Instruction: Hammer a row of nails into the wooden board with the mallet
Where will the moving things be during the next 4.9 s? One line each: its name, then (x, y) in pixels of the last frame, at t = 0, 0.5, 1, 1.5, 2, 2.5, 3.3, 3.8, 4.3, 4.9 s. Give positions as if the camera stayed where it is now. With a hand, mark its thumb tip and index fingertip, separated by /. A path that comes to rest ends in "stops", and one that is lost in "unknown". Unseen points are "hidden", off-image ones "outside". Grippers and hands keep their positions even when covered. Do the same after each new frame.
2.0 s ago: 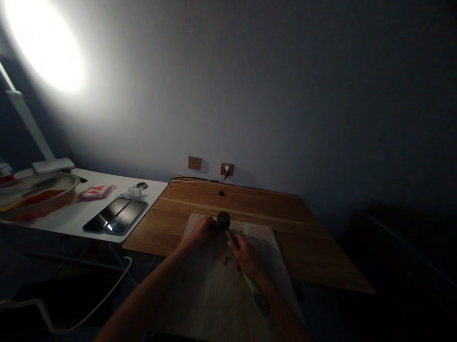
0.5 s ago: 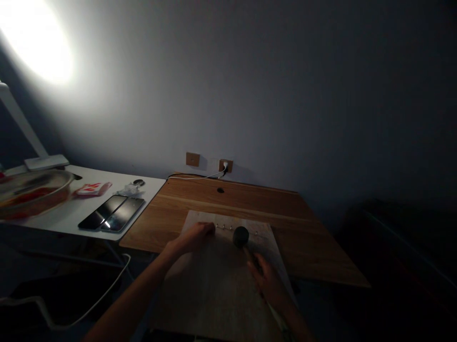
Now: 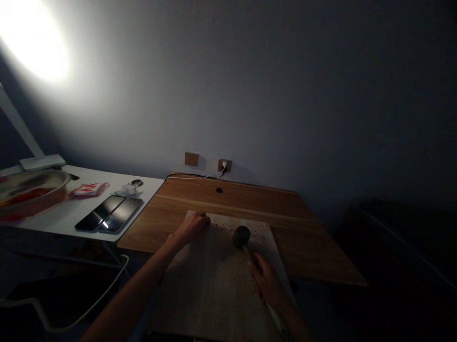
rubber mallet: (256, 265) (255, 265) (233, 246) (228, 242) (244, 257) (250, 261) (249, 262) (249, 263) (231, 251) (221, 245)
small metal nail: (223, 258) (223, 258) (223, 258) (223, 258) (224, 258) (225, 258) (202, 222) stops
left hand: (204, 225)/(208, 228) (208, 225)/(214, 225) (206, 226)/(210, 225) (205, 226)/(207, 226) (212, 239)/(216, 235) (223, 263)/(219, 265) (199, 224)/(201, 223) stops
right hand: (247, 260)/(247, 256) (245, 259)/(246, 256) (223, 238)/(223, 239) (217, 236)/(218, 235) (234, 250)/(232, 248) (241, 256)/(240, 250) (241, 257)/(240, 251) (240, 255)/(242, 251) (222, 245)/(221, 248) (209, 237)/(210, 239)

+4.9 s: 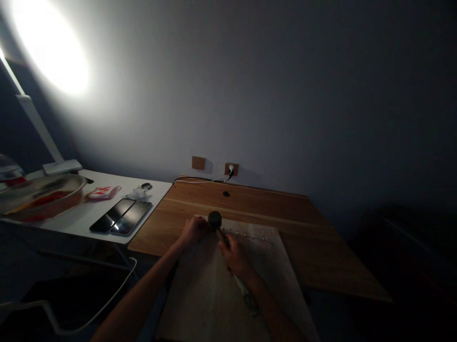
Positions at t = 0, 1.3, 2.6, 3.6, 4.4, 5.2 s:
rubber mallet: (228, 250) hidden (230, 272) stops
wooden board: (230, 277) (234, 277) (315, 279) (228, 270) stops
left hand: (206, 230)/(207, 230) (191, 246)/(192, 236) (277, 292)/(279, 275) (182, 256)/(186, 249) (204, 225)/(208, 226) (207, 228)/(210, 227)

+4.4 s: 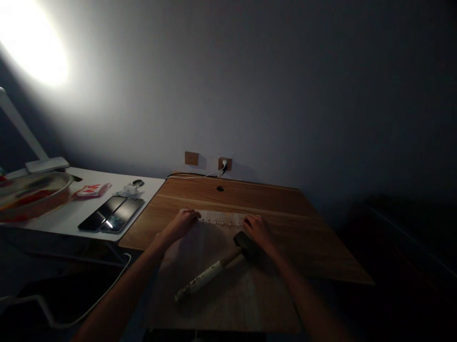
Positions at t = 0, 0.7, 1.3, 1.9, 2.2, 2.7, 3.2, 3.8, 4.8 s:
left hand: (196, 220)/(201, 221) (200, 223)/(203, 222) (200, 207)/(199, 211) (206, 223)/(209, 222) (210, 221)/(208, 220) (212, 222)/(211, 223) (208, 208)/(205, 212) (214, 224)/(215, 225) (212, 217)/(214, 220)
right hand: (244, 222)/(243, 224) (238, 223)/(239, 226) (239, 224)/(237, 225) (242, 209)/(244, 216) (235, 210)/(243, 214) (228, 221)/(232, 224) (230, 209)/(231, 214) (224, 223)/(222, 224) (206, 210)/(199, 212)

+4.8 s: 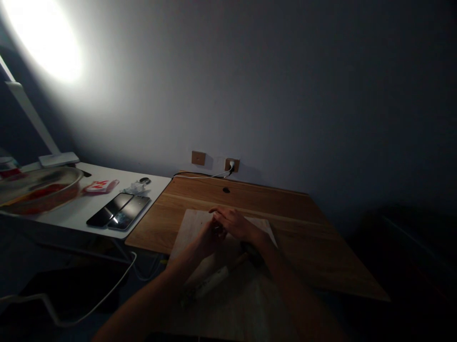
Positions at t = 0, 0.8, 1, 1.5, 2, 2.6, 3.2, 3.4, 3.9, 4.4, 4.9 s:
rubber mallet: (227, 269) (227, 269) (227, 269) (227, 269) (227, 269) (227, 269) (227, 269) (233, 277) (267, 290) (264, 270) (254, 267)
wooden board: (226, 268) (227, 268) (228, 267) (188, 260) (190, 262) (230, 274) stops
left hand: (219, 219)/(221, 222) (201, 253)/(205, 246) (182, 254)/(186, 249) (141, 238)/(142, 234) (150, 238)/(149, 230) (186, 256)/(190, 253) (191, 247)/(196, 241) (207, 243)/(211, 238) (207, 240)/(213, 238) (221, 246)/(226, 246) (221, 247)/(228, 246)
right hand: (215, 213)/(207, 214) (279, 257)/(275, 248) (278, 268)/(271, 256) (231, 260)/(227, 252) (235, 264)/(231, 254) (283, 283)/(278, 268) (274, 282)/(272, 274) (235, 280)/(230, 270) (261, 284)/(260, 277) (258, 268)/(257, 251) (252, 269)/(250, 250)

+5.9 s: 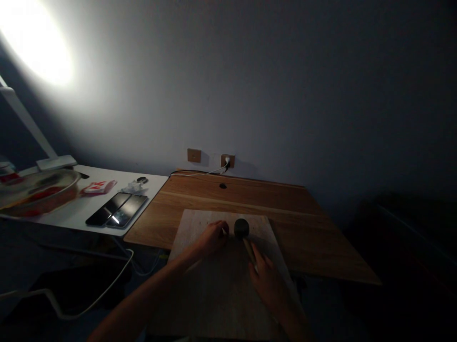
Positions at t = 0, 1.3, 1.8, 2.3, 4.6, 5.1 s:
rubber mallet: (253, 259) (279, 264) (280, 264) (281, 264) hidden (280, 258)
small metal nail: (228, 233) (254, 222) (254, 224) (253, 225) (253, 222) (253, 227)
left hand: (221, 238)/(227, 235) (250, 227)/(256, 223) (251, 228)/(256, 227) (252, 228)/(253, 225) (252, 230)/(252, 227) (237, 229)/(243, 228)
right hand: (251, 261)/(249, 242) (273, 258)/(271, 249) stops

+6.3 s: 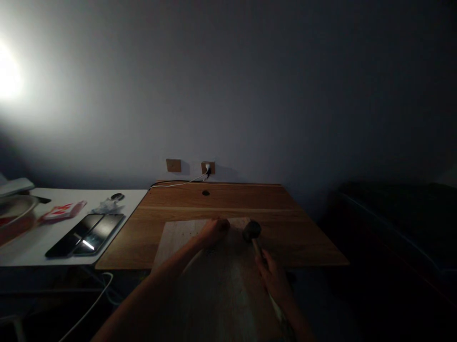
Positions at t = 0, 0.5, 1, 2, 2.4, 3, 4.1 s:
rubber mallet: (263, 260) (263, 262) (247, 249) (249, 264) (249, 263) (249, 265) (239, 254)
left hand: (223, 230)/(227, 230) (223, 231)/(227, 229) (223, 232)/(227, 230) (210, 252)/(216, 252) (213, 234)/(220, 232) (214, 231)/(220, 230) (218, 234)/(221, 224)
right hand: (256, 253)/(254, 249) (255, 253)/(253, 248) (242, 244)/(240, 237) (241, 261)/(242, 254) (240, 260)/(241, 254) (240, 261)/(242, 254) (231, 249)/(229, 249)

